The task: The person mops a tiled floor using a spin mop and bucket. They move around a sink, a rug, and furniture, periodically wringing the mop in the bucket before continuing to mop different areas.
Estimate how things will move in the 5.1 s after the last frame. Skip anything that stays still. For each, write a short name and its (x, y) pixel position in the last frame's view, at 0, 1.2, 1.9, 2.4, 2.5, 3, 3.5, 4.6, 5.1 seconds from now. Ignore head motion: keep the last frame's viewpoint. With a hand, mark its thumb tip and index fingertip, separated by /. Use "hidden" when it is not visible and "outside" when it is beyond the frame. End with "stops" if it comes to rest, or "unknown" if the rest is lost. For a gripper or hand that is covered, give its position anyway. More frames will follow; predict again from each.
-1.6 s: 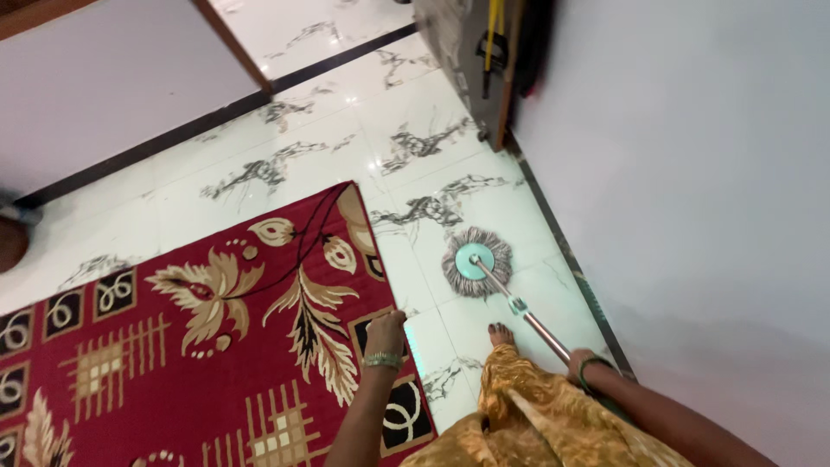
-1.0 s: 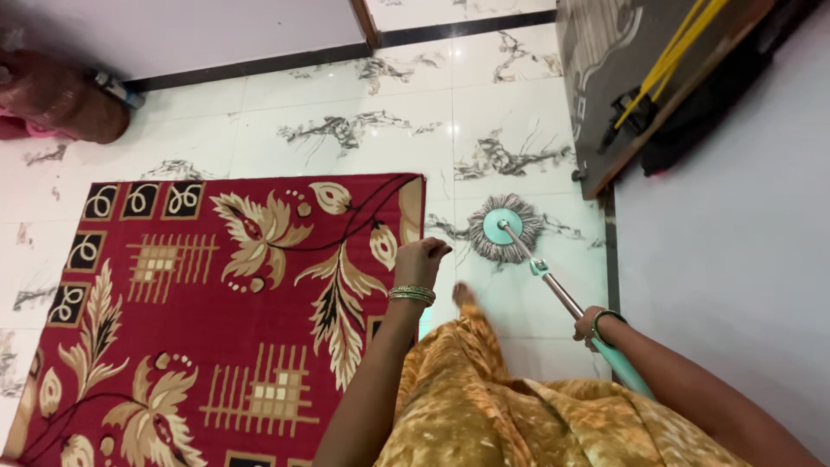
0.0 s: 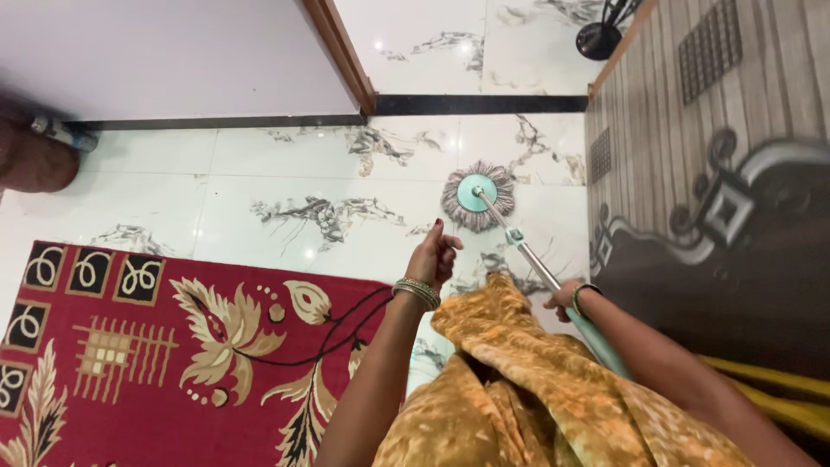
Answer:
mint green spin mop: (533, 259) outside outside outside outside outside outside outside outside
left hand: (440, 224)/(458, 244) outside outside outside outside outside outside outside outside
right hand: (544, 307)/(559, 311) outside outside outside outside outside outside outside outside

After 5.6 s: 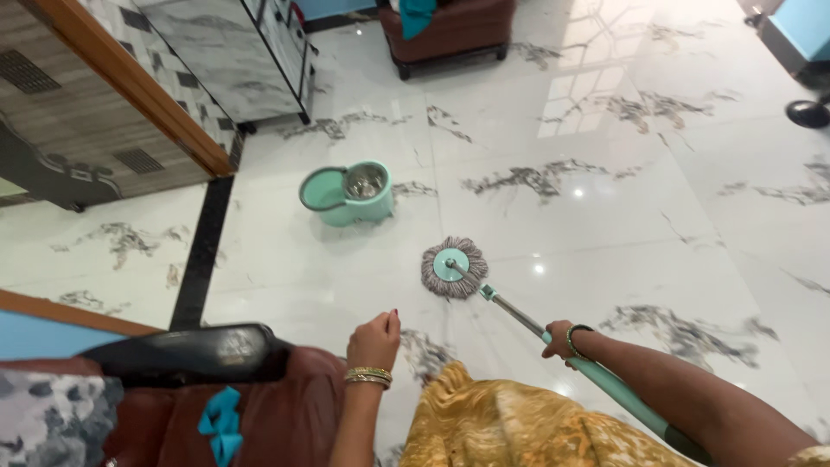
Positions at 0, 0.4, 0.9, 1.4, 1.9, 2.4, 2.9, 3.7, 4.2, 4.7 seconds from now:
mint green spin mop: (512, 311) (413, 250) (353, 169) (321, 111) (311, 115) (249, 55) (211, 25) (218, 35) (249, 66) (221, 29)
left hand: (394, 310)/(392, 329) (322, 228)/(322, 247) (272, 172)/(275, 187) (238, 126)/(243, 135) (236, 125)/(237, 139) (265, 99)/(272, 131) (238, 76)/(248, 99) (219, 113)/(226, 102) (202, 74)/(223, 73) (247, 52)/(245, 40)
right hand: (541, 354)/(548, 341) (438, 282)/(446, 273) (367, 162)/(360, 168) (310, 88)/(318, 92) (301, 97)/(307, 101) outside outside (222, 6)/(226, 9) (247, 51)/(252, 53) (193, 6)/(198, 1)

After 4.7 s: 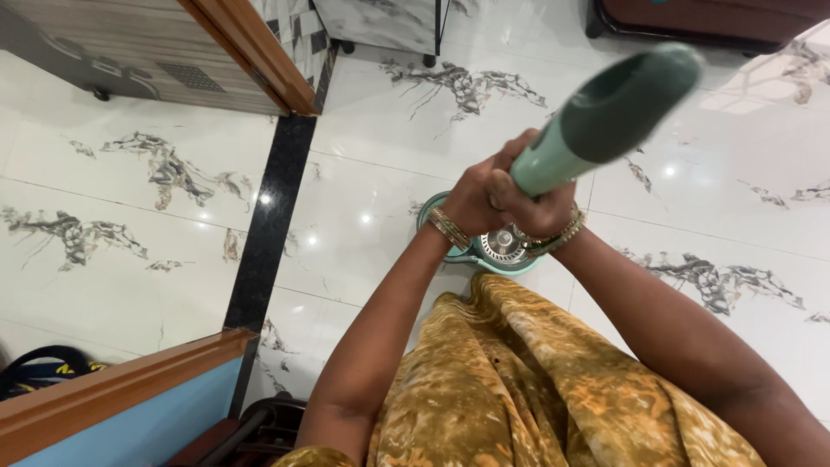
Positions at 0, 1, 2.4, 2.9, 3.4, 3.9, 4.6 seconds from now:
mint green spin mop: (508, 189) (473, 204) (471, 171) (468, 177) (475, 194) (480, 185) (475, 191)
left hand: (520, 208)/(524, 178) (511, 207)/(506, 196) (487, 178)/(490, 177) (483, 191)/(482, 186) (497, 206)/(494, 202) (510, 190)/(503, 188) (493, 202)/(492, 197)
right hand: (496, 175)/(509, 161) (482, 206)/(485, 204) (472, 173)/(478, 166) (463, 182)/(470, 181) (477, 193)/(483, 194) (491, 181)/(497, 184) (477, 198)/(482, 195)

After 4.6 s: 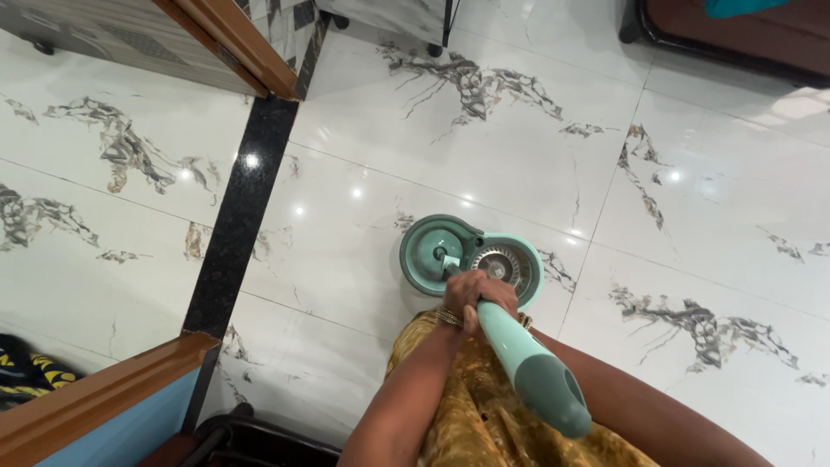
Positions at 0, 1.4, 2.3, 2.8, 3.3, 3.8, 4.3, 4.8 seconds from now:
mint green spin mop: (467, 285) (455, 295) (432, 274) (443, 259) (442, 277) (485, 346) outside outside
left hand: (487, 299)/(487, 286) (493, 276)/(492, 265) (446, 270)/(458, 261) (472, 249)/(467, 247) (467, 275)/(461, 264) (492, 333)/(493, 314) (532, 446)/(552, 417) outside
right hand: (467, 306)/(474, 301) (463, 291)/(471, 293) (430, 273)/(438, 272) (447, 261)/(454, 261) (439, 277)/(443, 269) (512, 350)/(523, 358) outside unknown

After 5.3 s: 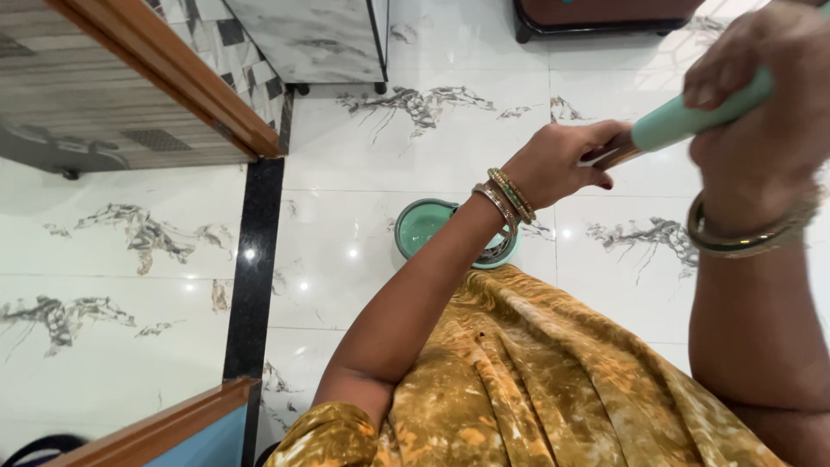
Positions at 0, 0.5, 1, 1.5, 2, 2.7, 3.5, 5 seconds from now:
mint green spin mop: (597, 157) (579, 152) (570, 136) (532, 179) (545, 170) (524, 209) (546, 187) (591, 124)
left hand: (612, 182)/(632, 130) (610, 145)/(630, 47) (663, 90)/(645, 53) (574, 167)/(561, 142) (613, 132)/(592, 114) (561, 200)/(550, 193) (592, 170)/(583, 162) (668, 76)/(648, 55)
right hand: (729, 50)/(726, 66) (633, 98)/(630, 96) (552, 118)/(565, 98) (513, 188)/(515, 180) (539, 159)/(551, 152) (517, 215)/(517, 215) (533, 193)/(533, 189) (573, 132)/(576, 129)

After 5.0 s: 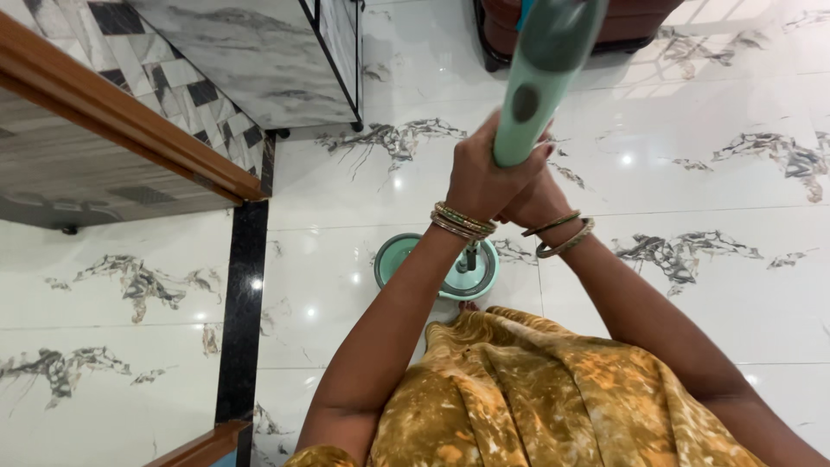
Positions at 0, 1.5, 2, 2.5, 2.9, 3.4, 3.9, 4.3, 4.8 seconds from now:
mint green spin mop: (493, 195) (485, 257) (523, 270) (649, 344) outside outside outside outside outside
left hand: (540, 159)/(523, 137) (511, 253)/(505, 244) (489, 221)/(499, 205) (602, 344)/(609, 311) (804, 458)/(773, 441) outside outside outside outside
right hand: (489, 196)/(491, 193) (474, 257)/(472, 254) (541, 240)/(541, 246) (797, 393)/(789, 412) outside outside outside unknown

